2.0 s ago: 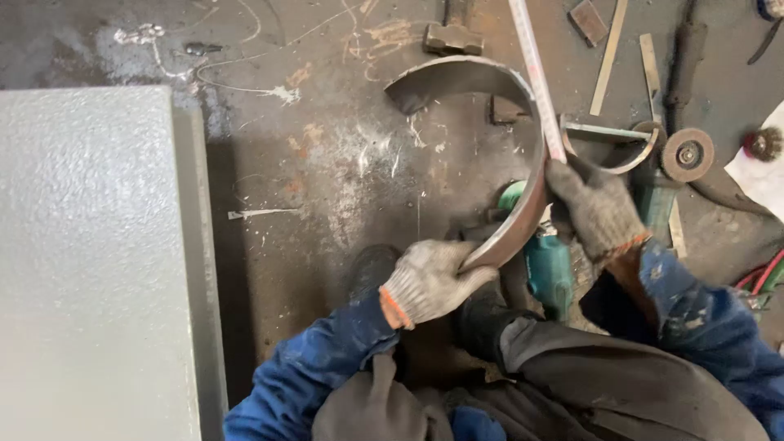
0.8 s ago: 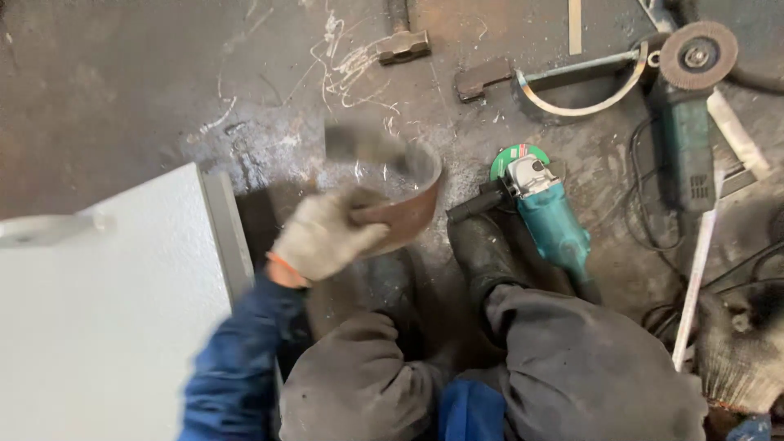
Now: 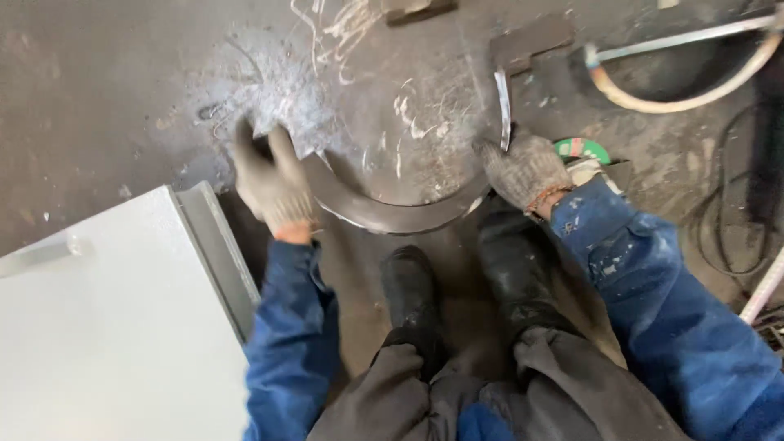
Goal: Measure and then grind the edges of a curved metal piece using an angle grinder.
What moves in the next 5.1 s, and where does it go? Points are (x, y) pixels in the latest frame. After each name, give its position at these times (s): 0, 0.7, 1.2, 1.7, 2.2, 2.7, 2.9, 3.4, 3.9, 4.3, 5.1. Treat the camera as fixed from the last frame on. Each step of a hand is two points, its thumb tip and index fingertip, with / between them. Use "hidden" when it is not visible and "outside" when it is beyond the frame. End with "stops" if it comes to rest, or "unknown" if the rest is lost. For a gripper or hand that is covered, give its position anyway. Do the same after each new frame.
curved steel half-ring band: (410, 217) (418, 231) (422, 234) (424, 235) (425, 233) (433, 237) (434, 238) (434, 236) (446, 240) (418, 227) (494, 149)
left hand: (276, 127)/(239, 118) (343, 220)/(313, 206) (323, 184)/(308, 177) (327, 182)/(316, 174) (310, 168)/(317, 158) (314, 160)/(323, 156) (317, 160)/(325, 157) (315, 158)/(323, 154) (353, 185)/(334, 183) (495, 205)/(483, 180) (458, 271)/(442, 236)
right hand: (497, 162)/(494, 151) (496, 135)/(500, 90) (518, 121)/(514, 112) (525, 133)/(520, 123) (530, 137)/(526, 129) (533, 143)/(532, 135) (534, 146)/(534, 135) (536, 147)/(537, 135) (538, 145)/(537, 131) (534, 139)/(549, 111) (502, 239)/(489, 220)

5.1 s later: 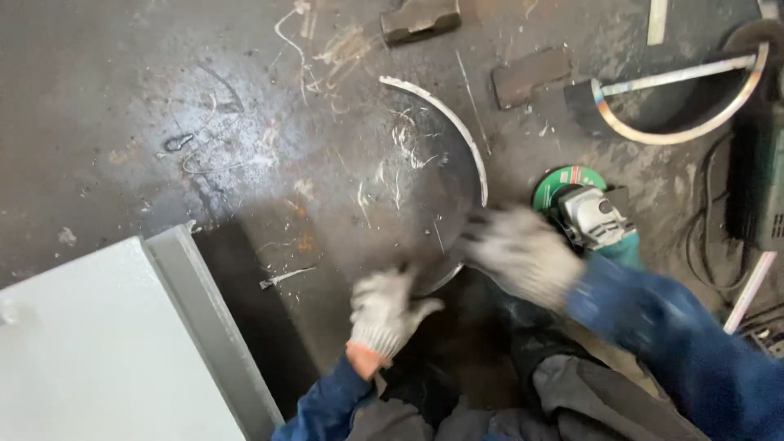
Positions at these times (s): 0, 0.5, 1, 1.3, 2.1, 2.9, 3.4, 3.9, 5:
curved steel half-ring band: (469, 165) (463, 171) (359, 248) stops
teal angle grinder with green disc: (603, 233) (598, 233) (595, 235) (496, 225) (387, 196) (393, 185) (385, 191) (367, 200) (384, 188)
left hand: (436, 300)/(418, 263) (455, 286)/(448, 258) (409, 261)/(420, 228) (423, 253)/(410, 209) (361, 230)/(363, 220) (369, 232)/(370, 234) (365, 237)/(366, 234) (345, 245)/(351, 232) (357, 239)/(361, 234)
right hand: (489, 276)/(473, 253) (592, 301)/(622, 258) (615, 303)/(662, 265) (572, 281)/(610, 202) (478, 211)/(482, 144) (492, 190)/(488, 123) (473, 194)/(468, 119) (468, 197)/(453, 124) (489, 188)/(478, 112)

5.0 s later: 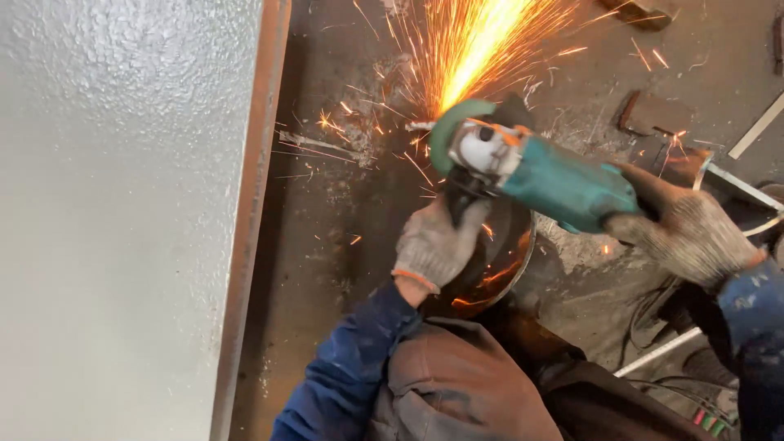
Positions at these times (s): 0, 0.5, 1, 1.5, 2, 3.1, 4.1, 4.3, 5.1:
teal angle grinder with green disc: (545, 178) (539, 177) (530, 168) (530, 172) (550, 187) (533, 184) (543, 193) (526, 187) (521, 183)
left hand: (484, 205)/(464, 198) (476, 208)/(460, 197) (475, 201)/(459, 193) (472, 202)/(453, 199) (489, 210)/(464, 208) (469, 209)/(452, 204) (479, 208)/(463, 198) (466, 209)/(452, 205) (460, 205)/(446, 197)
right hand: (603, 231)/(624, 166) (592, 228)/(614, 163) (592, 225)/(609, 159) (590, 226)/(606, 161) (606, 241)/(621, 176) (588, 241)/(597, 178) (592, 250)/(609, 190) (575, 238)/(597, 180) (573, 237)/(592, 173)

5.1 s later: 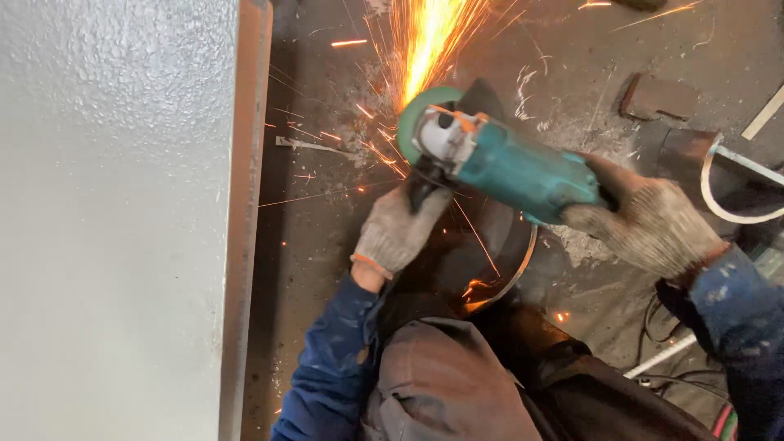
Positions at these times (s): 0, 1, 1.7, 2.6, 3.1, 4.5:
teal angle grinder with green disc: (508, 165) (518, 165) (530, 170) (526, 176) (516, 169) (580, 237)
left hand: (445, 193)/(432, 184) (454, 194)/(442, 187) (468, 194)/(453, 183) (463, 199)/(447, 192) (454, 196)/(445, 188) (522, 237)/(496, 219)
right hand: (564, 219)/(584, 149) (575, 218)/(591, 153) (590, 230)/(601, 167) (586, 233)/(597, 170) (573, 225)/(594, 163) (617, 298)/(633, 256)

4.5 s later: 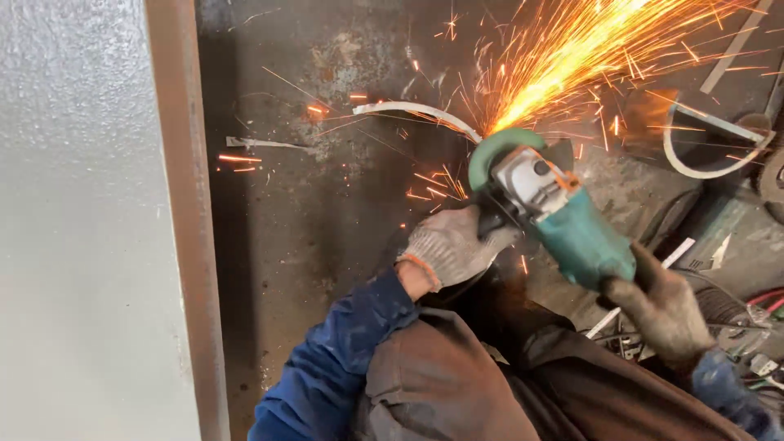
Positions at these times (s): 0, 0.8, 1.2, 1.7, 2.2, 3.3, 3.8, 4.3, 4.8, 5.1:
teal angle grinder with green disc: (568, 227) (508, 174) (532, 186) (532, 189) (563, 198) (507, 167) (504, 166) (501, 174) (586, 277) (540, 206)
left hand: (513, 231)/(484, 212) (455, 203)/(439, 194) (464, 209)/(451, 193) (468, 209)/(455, 197) (504, 207)/(481, 197) (447, 191)/(434, 180) (446, 191)/(432, 177) (442, 199)/(420, 198) (545, 273)/(506, 256) (484, 221)/(459, 210)
right hand: (605, 286)/(619, 242) (572, 229)/(582, 168) (585, 237)/(595, 179) (584, 241)/(597, 187) (609, 254)/(620, 208) (560, 221)/(573, 161) (558, 224)/(568, 164) (551, 228)/(565, 165) (617, 335)/(628, 298) (585, 259)/(606, 205)

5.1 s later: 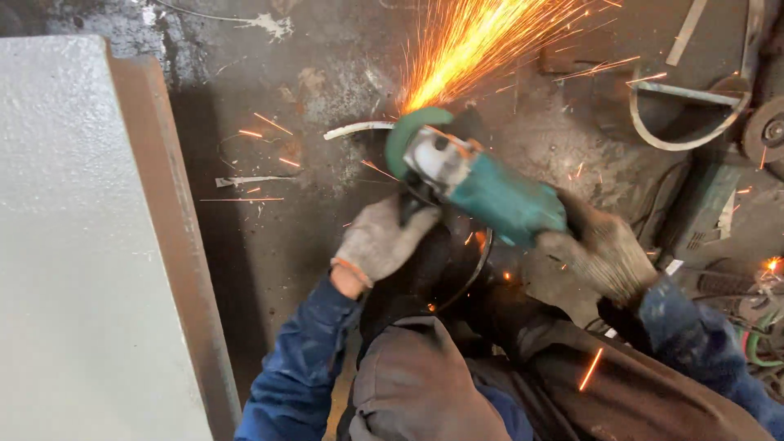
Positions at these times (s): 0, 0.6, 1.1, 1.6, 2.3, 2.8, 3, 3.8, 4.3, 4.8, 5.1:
teal angle grinder with green disc: (488, 192) (491, 193) (497, 194) (503, 191) (470, 172) (463, 172) (421, 162) (574, 259) (480, 205) (491, 209) (529, 235)
left hand: (432, 215)/(413, 208) (434, 212)/(422, 204) (437, 214)/(418, 208) (440, 211)/(423, 204) (411, 197)/(400, 187) (404, 199)/(394, 192) (367, 192)/(362, 188) (523, 253)/(484, 244) (424, 225)/(408, 215) (433, 229)/(414, 217) (469, 246)/(443, 235)
right hand: (537, 238)/(555, 182) (542, 238)/(556, 186) (546, 239)/(555, 190) (550, 236)/(565, 191) (526, 215)/(533, 163) (518, 216)/(527, 164) (479, 206)/(488, 147) (612, 317)/(626, 280) (529, 255)/(545, 196) (536, 258)/(553, 205) (565, 290)/(573, 252)

